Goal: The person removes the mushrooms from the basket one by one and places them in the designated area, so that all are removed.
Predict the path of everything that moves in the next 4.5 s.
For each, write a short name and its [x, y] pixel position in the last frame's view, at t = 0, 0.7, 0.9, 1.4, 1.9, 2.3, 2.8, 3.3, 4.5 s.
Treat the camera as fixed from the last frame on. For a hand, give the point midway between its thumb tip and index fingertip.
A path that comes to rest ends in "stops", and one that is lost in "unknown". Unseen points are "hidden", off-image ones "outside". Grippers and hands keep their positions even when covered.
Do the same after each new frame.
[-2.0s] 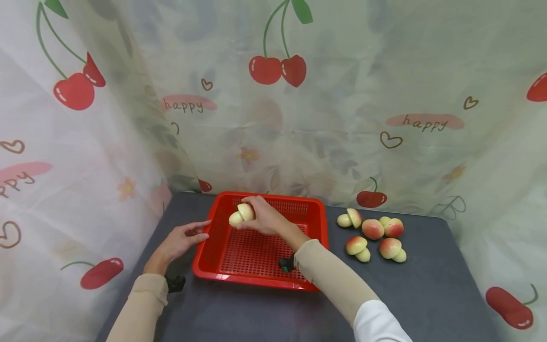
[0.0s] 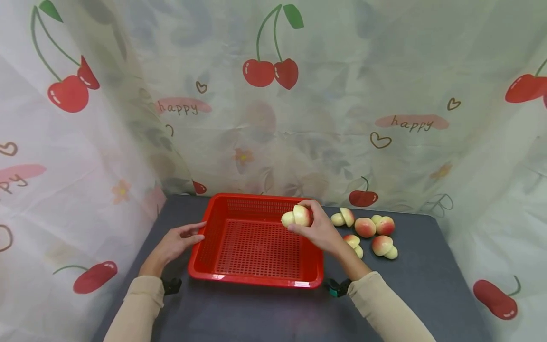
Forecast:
cream toy mushroom with red-tinted cap: [297, 217] [342, 221] [352, 224] [377, 226] [403, 231] [408, 239] [406, 239] [404, 239] [398, 240]
right hand: [293, 214] [339, 216] [348, 218] [376, 219] [401, 224] [406, 233] [405, 234] [403, 233] [400, 210]

